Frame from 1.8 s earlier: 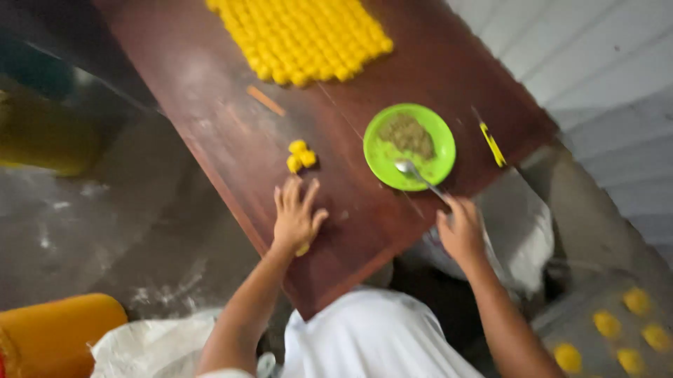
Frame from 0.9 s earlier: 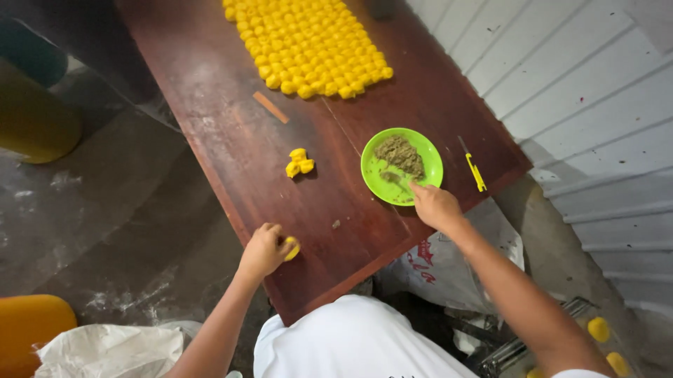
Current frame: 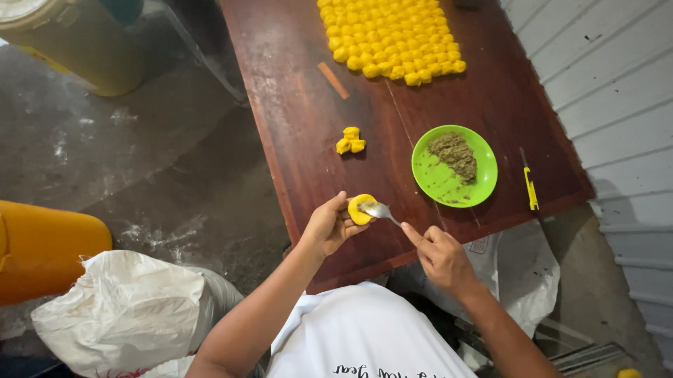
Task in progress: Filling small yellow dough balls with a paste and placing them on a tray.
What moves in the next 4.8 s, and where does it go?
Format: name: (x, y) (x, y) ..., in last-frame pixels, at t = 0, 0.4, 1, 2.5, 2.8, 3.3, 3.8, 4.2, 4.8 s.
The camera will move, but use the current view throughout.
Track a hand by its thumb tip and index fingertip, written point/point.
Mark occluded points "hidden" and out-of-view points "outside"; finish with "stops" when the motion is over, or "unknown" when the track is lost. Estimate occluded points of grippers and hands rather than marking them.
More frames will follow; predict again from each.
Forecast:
metal spoon: (384, 214) (448, 188) (447, 197) stops
small yellow dough ball: (361, 209) (371, 208) (401, 228) (351, 233) (350, 229) (342, 218) (328, 209) (423, 307) outside
left hand: (340, 192)/(359, 201) (360, 207)/(367, 190) (398, 253)/(395, 209) (349, 238)/(348, 231) (349, 237)/(347, 227) (347, 236)/(345, 230) (308, 213)/(308, 193) (292, 214)/(291, 216) (322, 276)/(320, 260)
right hand: (419, 243)/(402, 225) (460, 218)/(456, 200) (406, 233)/(409, 212) (356, 241)/(354, 230) (357, 238)/(355, 229) (355, 237)/(353, 229) (332, 222)/(345, 196) (333, 221)/(341, 205) outside

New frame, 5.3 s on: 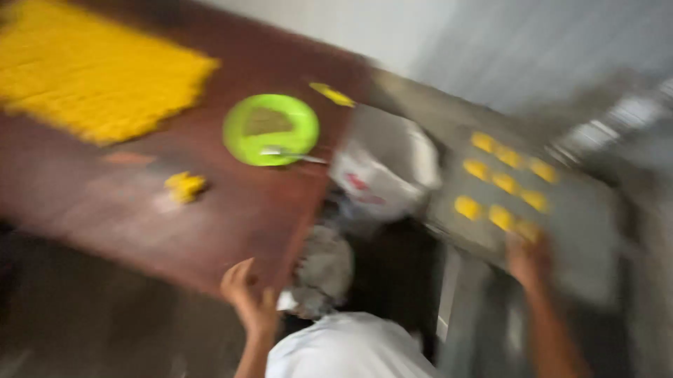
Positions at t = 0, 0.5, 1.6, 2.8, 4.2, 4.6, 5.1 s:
metal spoon: (291, 155) (291, 155) (291, 155) (285, 156) (242, 214) (265, 185) (288, 151)
small yellow dough ball: (527, 230) (511, 236) hidden hidden hidden hidden hidden
small yellow dough ball: (178, 182) (180, 181) (222, 257) hidden (235, 225) (237, 225) (242, 210)
left hand: (264, 291)/(250, 262) (177, 186)/(170, 183) (234, 248)/(212, 247) (226, 224)/(199, 212) (215, 231)/(221, 220) (217, 231)/(225, 219) (252, 228)/(224, 202)
right hand: (515, 240)/(520, 235) (431, 237)/(437, 226) (310, 171)/(302, 172) (303, 161)/(291, 149) (279, 207)/(253, 207) (301, 183)/(279, 179) (273, 204)/(259, 181)

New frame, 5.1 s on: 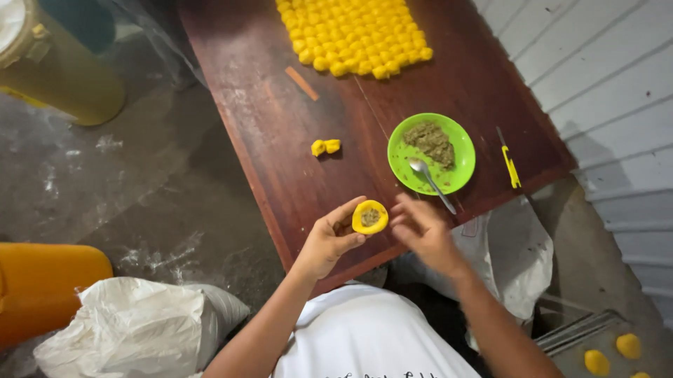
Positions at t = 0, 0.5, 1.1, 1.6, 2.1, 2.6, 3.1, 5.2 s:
small yellow dough ball: (369, 217) (367, 238) (344, 236) (341, 235) (341, 232) (341, 230) (338, 229) hidden
left hand: (367, 242)/(360, 198) (373, 251)/(368, 232) (342, 236)/(344, 234) (340, 242)/(337, 232) (338, 237)/(338, 232) (334, 235)/(339, 230) (330, 229)/(330, 220) (280, 251)/(279, 227)
right hand: (394, 231)/(399, 201) (381, 245)/(379, 232) (352, 246)/(352, 224) (344, 243)/(344, 233) (345, 239)/(341, 230) (347, 239)/(346, 226) (345, 229)/(343, 220) unknown

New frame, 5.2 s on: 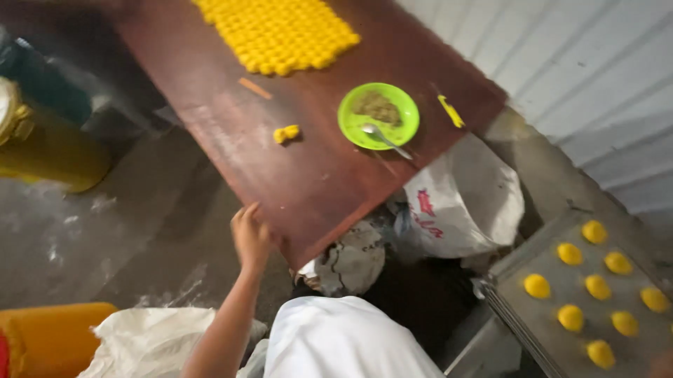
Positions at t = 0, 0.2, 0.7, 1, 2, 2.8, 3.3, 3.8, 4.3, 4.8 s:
metal spoon: (386, 141) (386, 141) (386, 141) (386, 141) (386, 141) (376, 134) (393, 129) (379, 113) (372, 136) (336, 154)
small yellow dough ball: (280, 135) (280, 135) (265, 170) (277, 182) hidden hidden (298, 204) (290, 189) (302, 180) (319, 167)
left hand: (266, 226)/(259, 203) (284, 169)/(273, 145) (273, 174)/(265, 165) (284, 192)/(276, 173) (324, 173)/(314, 144) (323, 183)/(312, 156) (296, 207)/(288, 198) (287, 182)/(287, 177) (295, 178)/(294, 169) (301, 165)/(311, 157)

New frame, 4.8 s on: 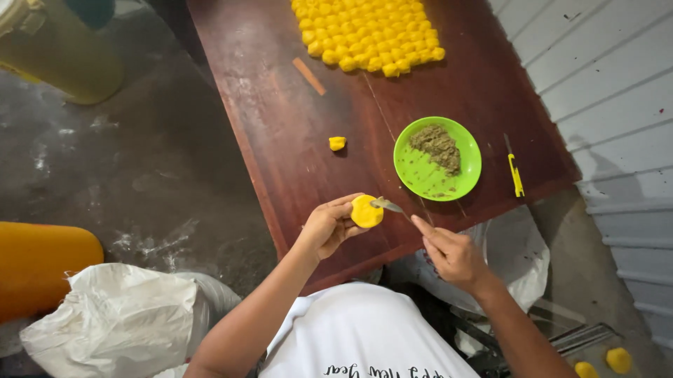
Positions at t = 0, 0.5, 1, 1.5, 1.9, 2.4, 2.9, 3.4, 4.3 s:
metal spoon: (392, 208) (399, 210) (438, 188) stops
small yellow dough ball: (367, 211) (368, 209) (380, 209) (369, 235) (356, 238) (336, 237) (335, 235) (333, 237) hidden
left hand: (348, 204)/(360, 194) (351, 200)/(364, 193) (385, 243)/(377, 188) (374, 254)/(373, 225) (350, 252)/(346, 239) (334, 254)/(327, 222) (327, 242)/(325, 230) (329, 240)/(326, 236) (267, 221)/(247, 201)
right hand: (427, 241)/(410, 220) (434, 234)/(419, 214) (403, 233)/(415, 191) (383, 246)/(387, 224) (355, 249)/(350, 241) (336, 249)/(337, 225) (335, 244)/(336, 227) (332, 240)/(334, 234) (298, 235)/(307, 203)

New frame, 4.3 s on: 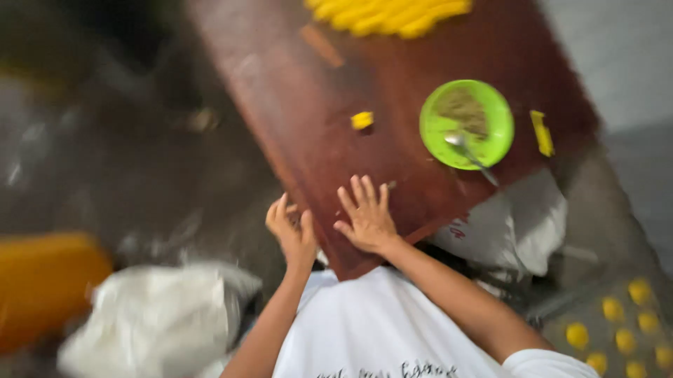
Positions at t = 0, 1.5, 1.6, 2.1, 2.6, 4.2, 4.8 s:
small yellow dough ball: (362, 121) (362, 121) (362, 121) (357, 160) (351, 203) (361, 214) (355, 214)
left hand: (307, 214)/(285, 197) (342, 304)/(351, 290) (346, 296)/(353, 282) (351, 136)/(372, 116) (358, 215)/(355, 189) (390, 174)/(378, 144) (379, 200)/(366, 167)
right hand: (336, 223)/(341, 189) outside outside (550, 375)/(563, 369) (437, 283)/(434, 272) (479, 230)/(472, 221) (464, 201)/(461, 189)

